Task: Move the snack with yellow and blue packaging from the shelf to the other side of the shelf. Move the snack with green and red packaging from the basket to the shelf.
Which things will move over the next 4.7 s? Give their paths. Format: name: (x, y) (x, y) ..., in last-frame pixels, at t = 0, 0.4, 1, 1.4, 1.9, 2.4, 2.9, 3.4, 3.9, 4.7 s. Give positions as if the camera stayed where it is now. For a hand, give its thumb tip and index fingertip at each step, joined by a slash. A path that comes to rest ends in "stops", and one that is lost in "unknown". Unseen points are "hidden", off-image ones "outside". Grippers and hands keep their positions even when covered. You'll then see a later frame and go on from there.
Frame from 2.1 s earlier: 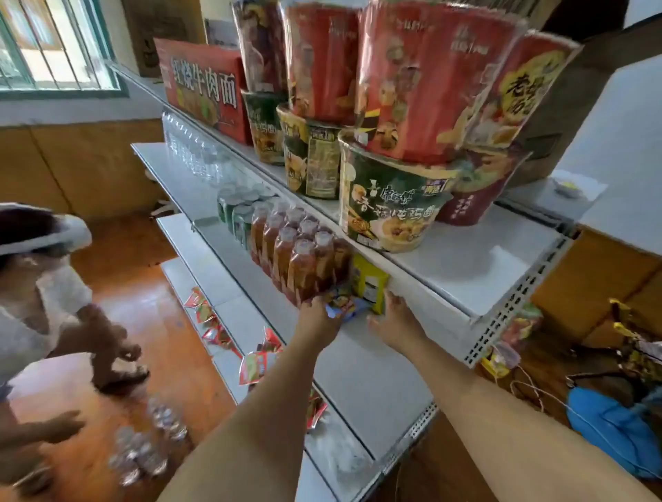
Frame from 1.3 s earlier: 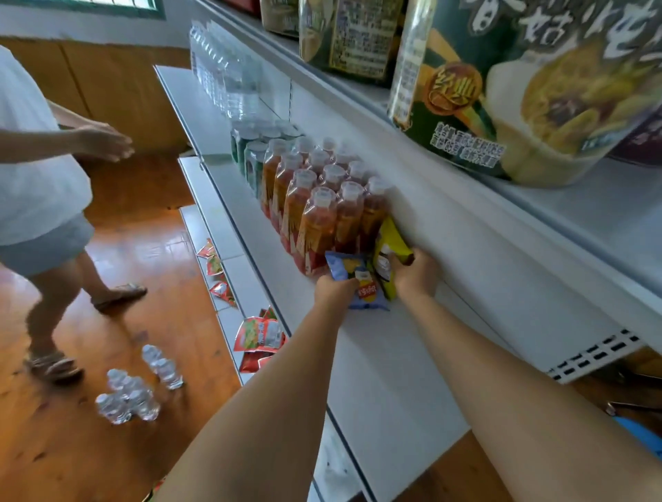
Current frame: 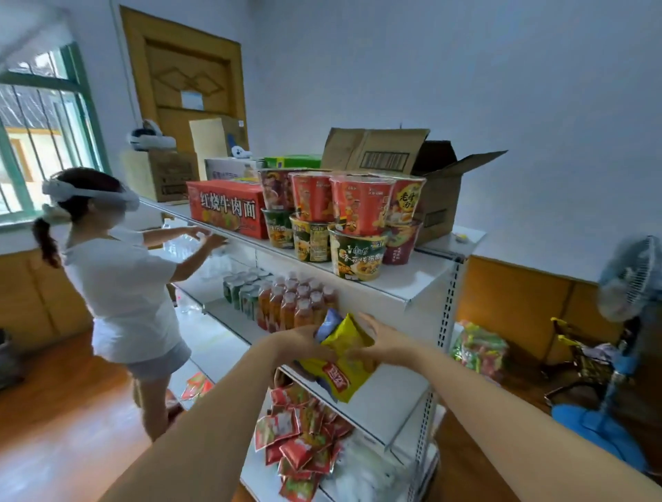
yellow and blue snack bags: (340, 357) (460, 387) outside outside hidden hidden hidden hidden hidden hidden
left hand: (340, 359)/(337, 348) (460, 374)/(458, 366) outside outside unknown
right hand: (345, 352)/(351, 316) (465, 385)/(457, 373) outside outside unknown

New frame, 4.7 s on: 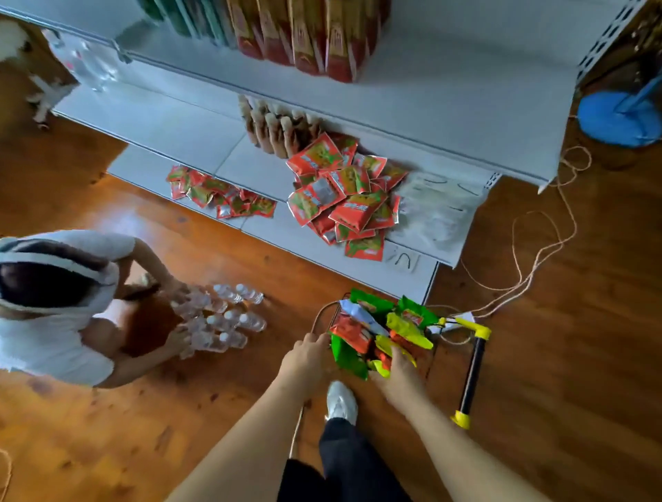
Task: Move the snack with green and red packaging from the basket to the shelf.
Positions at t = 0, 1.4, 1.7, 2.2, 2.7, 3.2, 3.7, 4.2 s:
green and red snack bags: (350, 346) (643, 421) outside hidden hidden outside outside outside
left hand: (333, 367)/(330, 332) (651, 493)/outside unknown
right hand: (368, 372)/(392, 347) outside unknown

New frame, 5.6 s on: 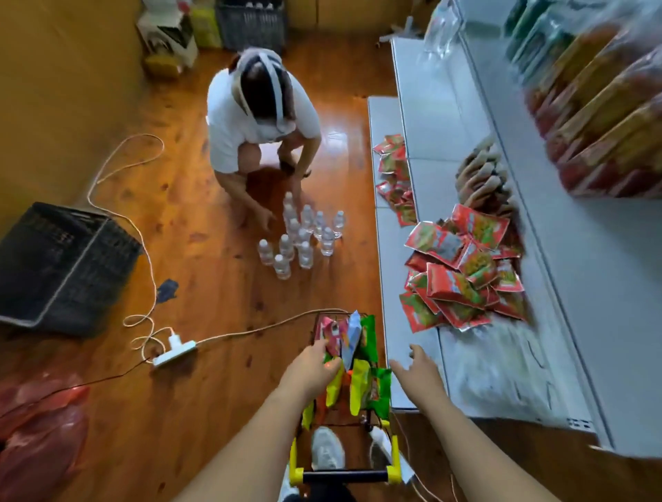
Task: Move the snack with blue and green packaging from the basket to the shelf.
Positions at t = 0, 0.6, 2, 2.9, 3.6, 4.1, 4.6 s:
left hand: (341, 359)/(328, 343) (350, 323)/(350, 326) unknown
right hand: (388, 360)/(410, 347) (365, 338)/(363, 335) unknown

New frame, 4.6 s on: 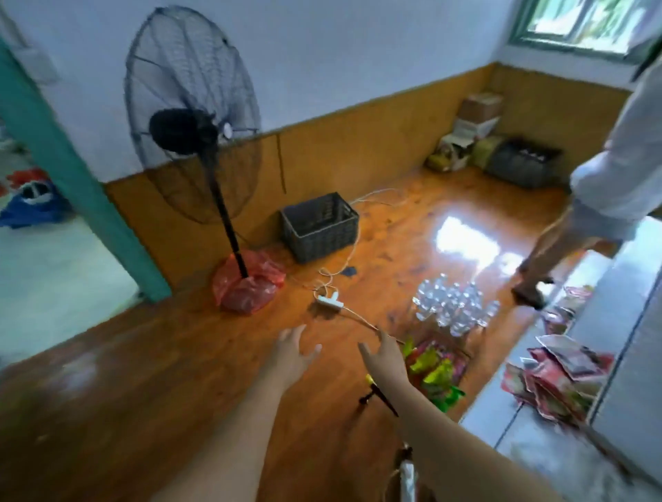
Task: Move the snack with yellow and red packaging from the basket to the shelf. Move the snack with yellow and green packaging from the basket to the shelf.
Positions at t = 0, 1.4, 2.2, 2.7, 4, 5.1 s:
yellow and red snack bags: hidden (413, 351) (504, 361) outside hidden hidden
left hand: (320, 343)/(304, 324) (418, 340)/(419, 341) (543, 314)/(521, 332) unknown
right hand: (359, 342)/(377, 331) (426, 359)/(454, 374) (500, 353)/(513, 359) outside unknown

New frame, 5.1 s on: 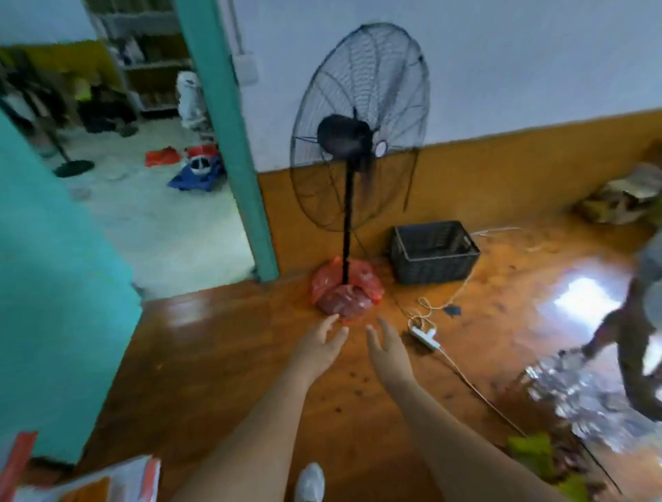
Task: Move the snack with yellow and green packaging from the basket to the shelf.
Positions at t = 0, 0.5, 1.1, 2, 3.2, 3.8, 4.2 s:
yellow and red snack bags: (536, 469) (536, 469) (536, 469) (600, 456) hidden hidden hidden
left hand: (349, 325)/(342, 315) (518, 327)/(514, 318) (547, 440)/(542, 424) (620, 437)/(632, 432) unknown
right hand: (365, 325)/(378, 313) (549, 358)/(573, 370) (544, 459)/(561, 475) (649, 470)/(625, 479) unknown

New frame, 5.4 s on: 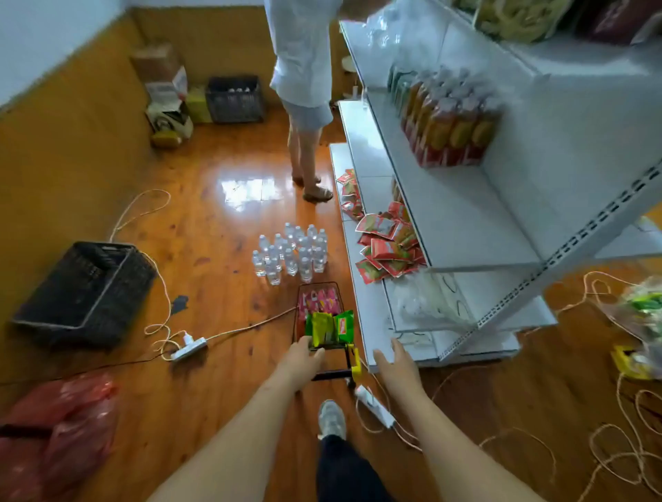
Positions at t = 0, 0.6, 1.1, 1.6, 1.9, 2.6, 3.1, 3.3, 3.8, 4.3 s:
yellow and green snack bags: (333, 328) (333, 328) (325, 311) (362, 287) (473, 400) outside hidden hidden hidden hidden
left hand: (323, 349)/(312, 341) (314, 318)/(306, 318) (302, 314)/(314, 307) (352, 271)/(375, 239) (500, 388)/(476, 382) unknown
right hand: (375, 348)/(391, 337) (336, 318)/(358, 309) (308, 301)/(333, 313) (360, 289)/(373, 280) (501, 391)/(531, 408) unknown

